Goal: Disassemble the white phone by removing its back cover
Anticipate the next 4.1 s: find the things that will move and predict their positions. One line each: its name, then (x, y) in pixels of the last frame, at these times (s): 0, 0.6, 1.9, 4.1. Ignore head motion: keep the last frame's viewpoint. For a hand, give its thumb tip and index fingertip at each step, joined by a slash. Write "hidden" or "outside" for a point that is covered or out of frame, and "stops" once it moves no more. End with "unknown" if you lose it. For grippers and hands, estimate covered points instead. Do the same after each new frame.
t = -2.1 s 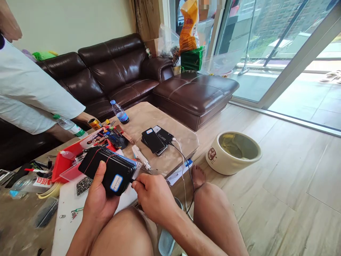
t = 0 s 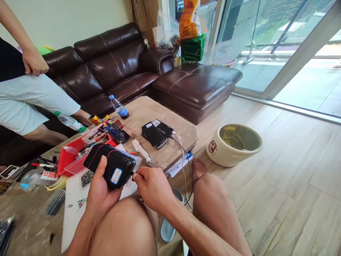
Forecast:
banded stack of phones: (111, 164) (113, 166) (93, 178) hidden
loose black charging cable: (135, 175) (136, 176) (163, 164) hidden
left hand: (107, 158)/(114, 154) (110, 160)/(116, 157) (74, 170)/(92, 161) unknown
right hand: (136, 176)/(137, 188) (137, 177)/(137, 189) (162, 166)/(161, 169) unknown

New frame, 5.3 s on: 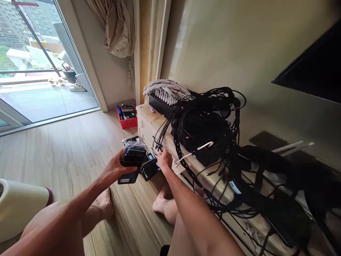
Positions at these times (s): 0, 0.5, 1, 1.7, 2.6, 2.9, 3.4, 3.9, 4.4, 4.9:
banded stack of phones: (132, 161) (133, 150) (135, 152) (138, 157) (130, 160) (131, 160) (133, 159) (135, 158) stops
black hub charging cable: (159, 144) (155, 136) (149, 136) (151, 137) (142, 143) stops
black hub charging cable: hidden hidden hidden hidden (157, 145) (155, 145) (152, 146) stops
left hand: (140, 165)/(135, 152) (134, 156)/(133, 148) (138, 159)/(137, 149) (141, 161)/(139, 154) (138, 156)/(139, 155) (137, 158)/(138, 155) (136, 162)/(139, 154) (137, 163)/(140, 153) (139, 163)/(140, 154) (140, 162)/(139, 155)
right hand: (154, 152)/(157, 149) (150, 139)/(148, 146) (140, 139)/(143, 142) (144, 140)/(146, 143) (156, 149)/(156, 150) (155, 145)/(154, 147) (149, 149)/(151, 152) (149, 138)/(149, 145) (147, 140)/(151, 146) (146, 144)/(150, 147)

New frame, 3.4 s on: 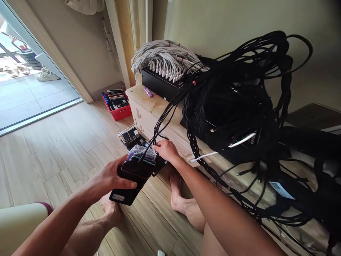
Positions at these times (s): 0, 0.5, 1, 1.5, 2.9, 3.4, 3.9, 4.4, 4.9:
banded stack of phones: (134, 175) (136, 173) (138, 172) (137, 171) hidden (137, 181) (132, 183) (131, 185) (134, 186)
black hub charging cable: (155, 142) (155, 154) (159, 150) (156, 150) (148, 157) stops
black hub charging cable: hidden hidden hidden hidden (152, 141) (146, 147) (156, 145) (156, 153) (158, 154)
right hand: (152, 147)/(155, 151) (155, 148)/(155, 153) (150, 149)/(157, 154) (150, 153)/(156, 156) (150, 144)/(152, 143) (141, 150)/(143, 156) (157, 145)/(152, 156) (153, 146)/(158, 150) (156, 149)/(159, 152)

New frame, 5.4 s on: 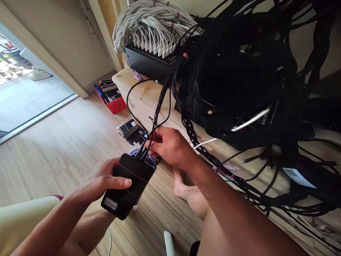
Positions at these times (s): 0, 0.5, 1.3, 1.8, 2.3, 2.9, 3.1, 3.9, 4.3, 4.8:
banded stack of phones: (128, 183) (122, 179) (113, 181) (117, 180) (118, 177) (118, 177) (122, 176) (116, 151) (127, 142) (138, 126)
black hub charging cable: hidden (156, 128) (145, 143) (150, 154) (146, 144) (142, 146) (146, 144) hidden hidden hidden
black hub charging cable: hidden hidden hidden hidden hidden hidden hidden (161, 140) (155, 126) (149, 142)
left hand: (131, 182)/(133, 172) (122, 175)/(130, 168) (91, 196)/(126, 167) (100, 193)/(127, 166) (106, 188)/(130, 163) (112, 182)/(130, 163) (119, 178)/(130, 164) (115, 137)/(121, 137) (116, 127)/(122, 125) (123, 117)/(127, 114)
right hand: (140, 142)/(148, 144) (151, 136)/(152, 141) (138, 151)/(140, 151) (148, 159)/(148, 157) (143, 146)/(144, 145) (137, 148)/(142, 144) (141, 146)/(147, 143) (159, 146)/(159, 145) (142, 133)/(143, 137) (148, 140)/(162, 134)

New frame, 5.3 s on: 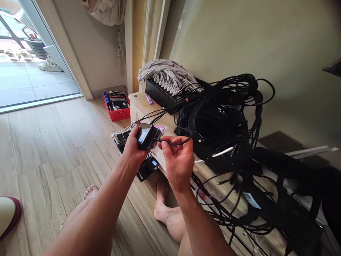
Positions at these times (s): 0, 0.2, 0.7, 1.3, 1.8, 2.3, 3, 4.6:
banded stack of phones: (148, 137) (148, 137) (149, 137) (150, 136) hidden hidden (143, 137) (135, 140)
black hub charging cable: (169, 142) (165, 144) (161, 147) (160, 151) (159, 155) (157, 161) (166, 154) (151, 150)
right hand: (164, 142)/(172, 142) (163, 144)/(166, 142) (160, 146)/(158, 146) (158, 147)/(157, 149) (154, 150)/(156, 150) (148, 154)/(150, 154) (154, 149)/(154, 148) (140, 144)/(145, 149)

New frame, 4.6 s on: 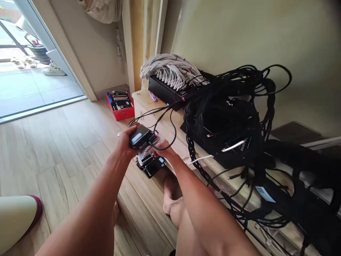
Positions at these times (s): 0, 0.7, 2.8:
black hub charging cable: hidden (176, 152) (164, 144)
left hand: (139, 128)/(141, 126) (140, 126)/(142, 125) (135, 125)/(129, 126)
right hand: (147, 142)/(152, 146) (169, 136)/(170, 145) (161, 142)/(162, 142)

